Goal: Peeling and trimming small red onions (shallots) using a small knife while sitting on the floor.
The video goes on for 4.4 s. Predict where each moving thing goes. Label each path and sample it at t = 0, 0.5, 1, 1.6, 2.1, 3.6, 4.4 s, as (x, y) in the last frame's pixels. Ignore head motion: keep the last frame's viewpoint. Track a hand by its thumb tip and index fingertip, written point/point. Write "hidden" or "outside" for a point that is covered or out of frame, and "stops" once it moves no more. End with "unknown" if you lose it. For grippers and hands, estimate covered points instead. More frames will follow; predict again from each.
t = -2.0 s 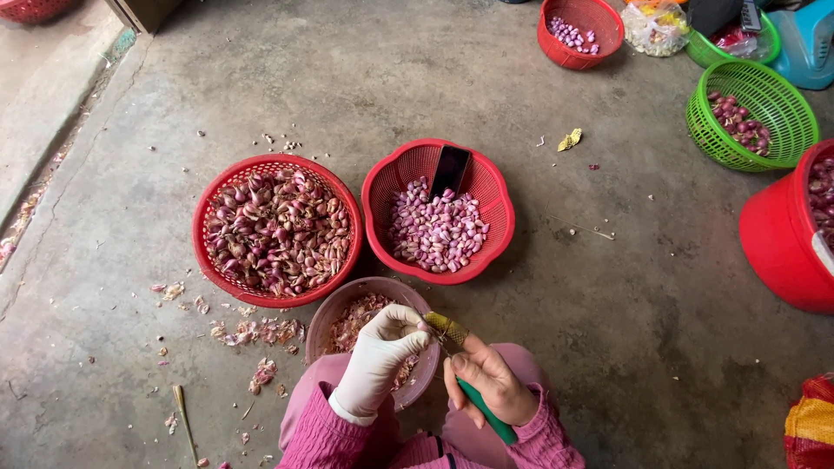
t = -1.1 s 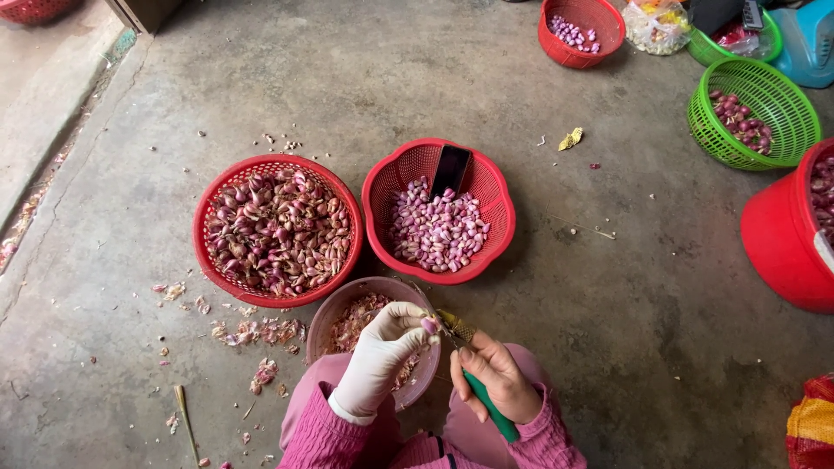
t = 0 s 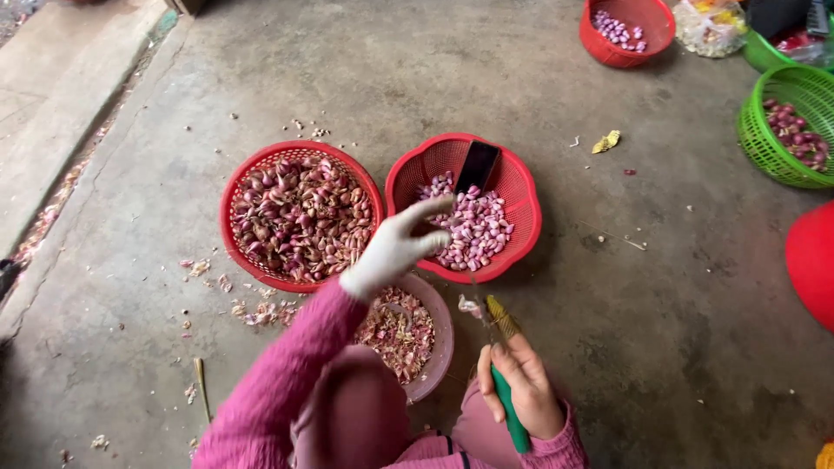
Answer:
small knife with green handle: (494, 358) (474, 346) (469, 350) (461, 356) (472, 366) (473, 362) (478, 367)
small purple shallot: hidden hidden hidden (415, 339) (429, 316) (456, 350) (442, 328)
left hand: (441, 237)/(446, 206) (355, 240)/(351, 242) (363, 243)/(361, 238) (429, 337)/(432, 311) (424, 322)/(430, 291) (448, 350)/(448, 337) (436, 338)/(443, 315)
right hand: (500, 349)/(483, 328) (481, 348)/(462, 318) (471, 347)/(468, 350) (453, 363)/(447, 351) (473, 356)/(462, 329) (470, 353)/(461, 317) (482, 353)/(465, 335)

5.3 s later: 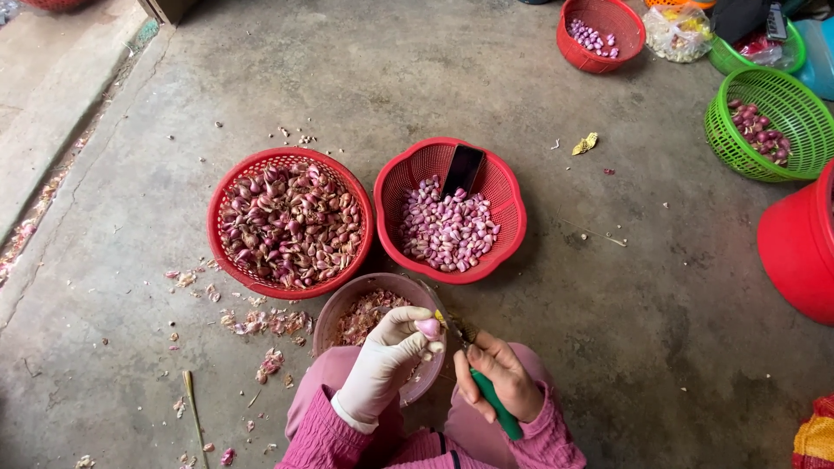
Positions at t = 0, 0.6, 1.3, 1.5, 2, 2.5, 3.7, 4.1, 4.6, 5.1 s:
small knife with green handle: (469, 361) (461, 364) (453, 370) (461, 365) (460, 366) (456, 362) (468, 352) (458, 350) (454, 357) (444, 375)
small purple shallot: hidden hidden hidden hidden hidden hidden hidden hidden (393, 290) (407, 315)
left hand: (420, 337)/(424, 316) (420, 335)/(422, 316) (422, 339)/(421, 312) (423, 339)/(419, 316) (424, 339)/(426, 310) (425, 341)/(423, 311) (351, 230)/(354, 230) (342, 251)/(339, 254) (381, 288)/(394, 278) (404, 324)/(401, 306)
right hand: (472, 355)/(455, 340) (464, 348)/(441, 316) (452, 365)/(430, 336) (463, 352)/(441, 335) (462, 355)/(437, 333) (455, 357)/(439, 349) (474, 348)/(459, 321) (460, 343)/(450, 348) (452, 354)/(437, 336) (444, 382)/(451, 381)

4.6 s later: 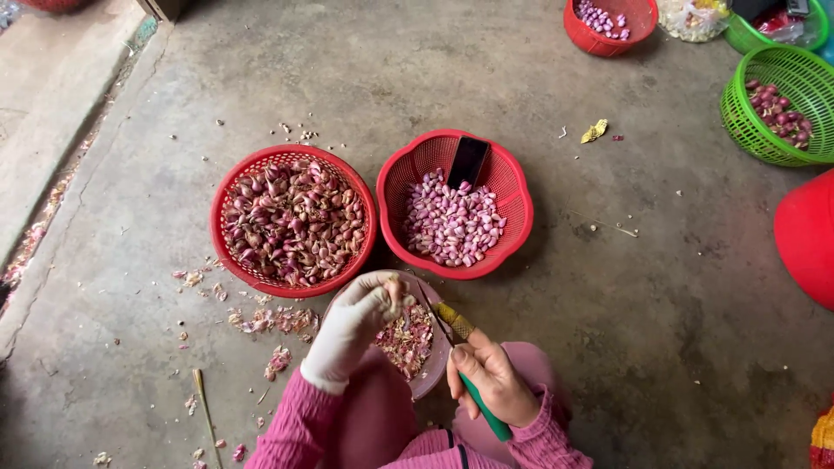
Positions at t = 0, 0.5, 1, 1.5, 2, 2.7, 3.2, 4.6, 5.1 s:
small knife with green handle: (459, 360) (449, 378) (452, 369) (453, 367) (450, 366) (459, 369) (455, 367) (458, 372) (460, 377)
small purple shallot: (396, 292) (411, 318) (410, 331) (400, 335) (397, 324) (416, 327) (406, 329) stops
left hand: (384, 290)/(397, 279) (407, 327)/(404, 308) (410, 339)/(411, 326) (418, 347)/(415, 339) (418, 342)/(407, 317) (419, 336)/(417, 322) (424, 342)/(415, 322) (422, 344)/(416, 326) (417, 338)/(419, 326)
right hand: (456, 357)/(442, 338) (448, 386)/(456, 384) (447, 370)/(432, 351) (450, 367)/(436, 350) (445, 368)/(431, 333) (460, 356)/(438, 326) (449, 364)/(433, 335) (455, 368)/(438, 328) (461, 368)/(434, 336)

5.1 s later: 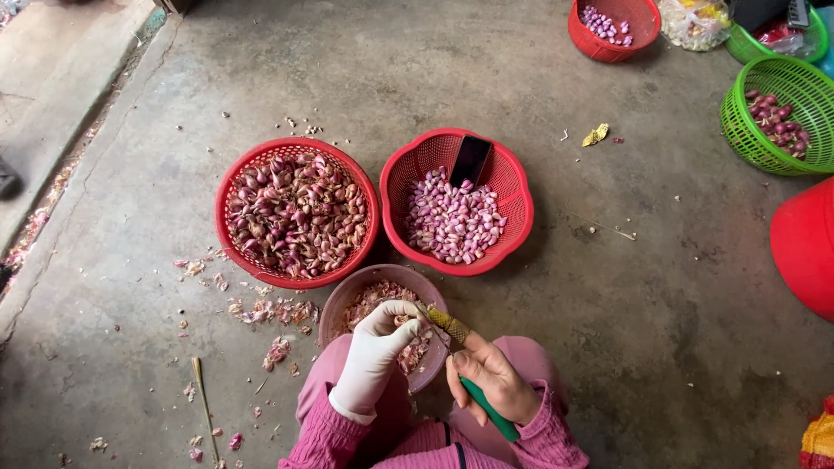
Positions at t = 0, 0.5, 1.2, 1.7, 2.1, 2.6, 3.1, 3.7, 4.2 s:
small purple shallot: (407, 322) (426, 337) (426, 327) (429, 326) (407, 323) (427, 326) (428, 326) (413, 325) (426, 327)

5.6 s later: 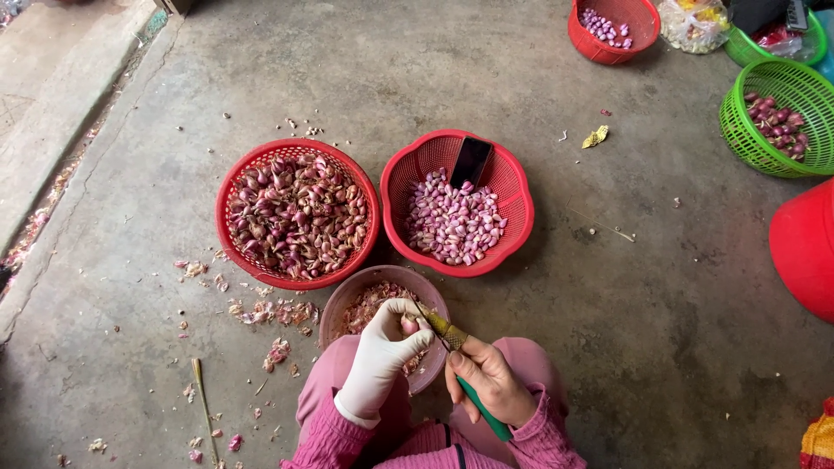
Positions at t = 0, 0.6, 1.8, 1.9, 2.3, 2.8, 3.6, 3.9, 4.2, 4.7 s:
small knife with green handle: (453, 363) (460, 360) (514, 340) (509, 341) (489, 353) (466, 352) (466, 354) (466, 347) (476, 355) (462, 356)
small purple shallot: (410, 324) (427, 322) (464, 253) hidden hidden hidden hidden hidden hidden hidden
small purple shallot: hidden hidden hidden hidden (452, 292) (426, 312) (441, 311) (436, 321) (442, 318) (428, 318)
left hand: (430, 338)/(419, 314) (422, 335)/(423, 317) (465, 256)/(467, 243) (452, 224)/(453, 206) (450, 298)/(454, 282) (434, 320)/(430, 312) (437, 318)/(444, 303) (437, 327)/(436, 313) (435, 326)/(444, 305) (439, 324)/(433, 315)
right hand: (455, 357)/(431, 337) (463, 348)/(441, 336) (519, 332)/(504, 326) (515, 334)/(498, 318) (493, 344)/(473, 311) (464, 357)/(449, 324) (467, 360)/(457, 322) (464, 356)/(452, 321) (479, 344)/(461, 315) (463, 352)/(444, 340)

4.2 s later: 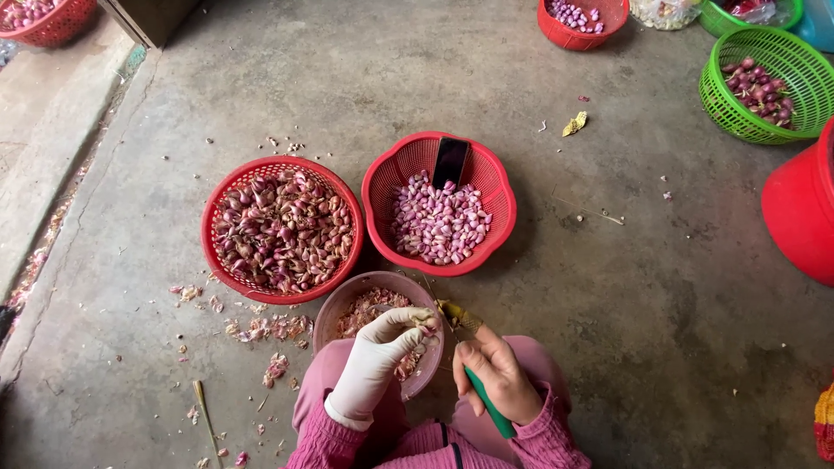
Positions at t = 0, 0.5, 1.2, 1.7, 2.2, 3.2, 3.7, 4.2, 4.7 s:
left hand: (418, 336)/(426, 314) (422, 334)/(416, 325) (418, 334)/(417, 323) (409, 328)/(412, 310) (418, 336)/(416, 326) (422, 308)/(426, 274) (415, 325)/(411, 309) (416, 330)/(414, 312) (416, 331)/(415, 316)
right hand: (462, 350)/(444, 322) (448, 359)/(429, 348) (457, 356)/(432, 336) (465, 347)/(451, 339) (450, 362)/(433, 324) (449, 351)/(434, 314) (449, 353)/(429, 327) (447, 358)/(427, 335) (446, 360)/(425, 336)

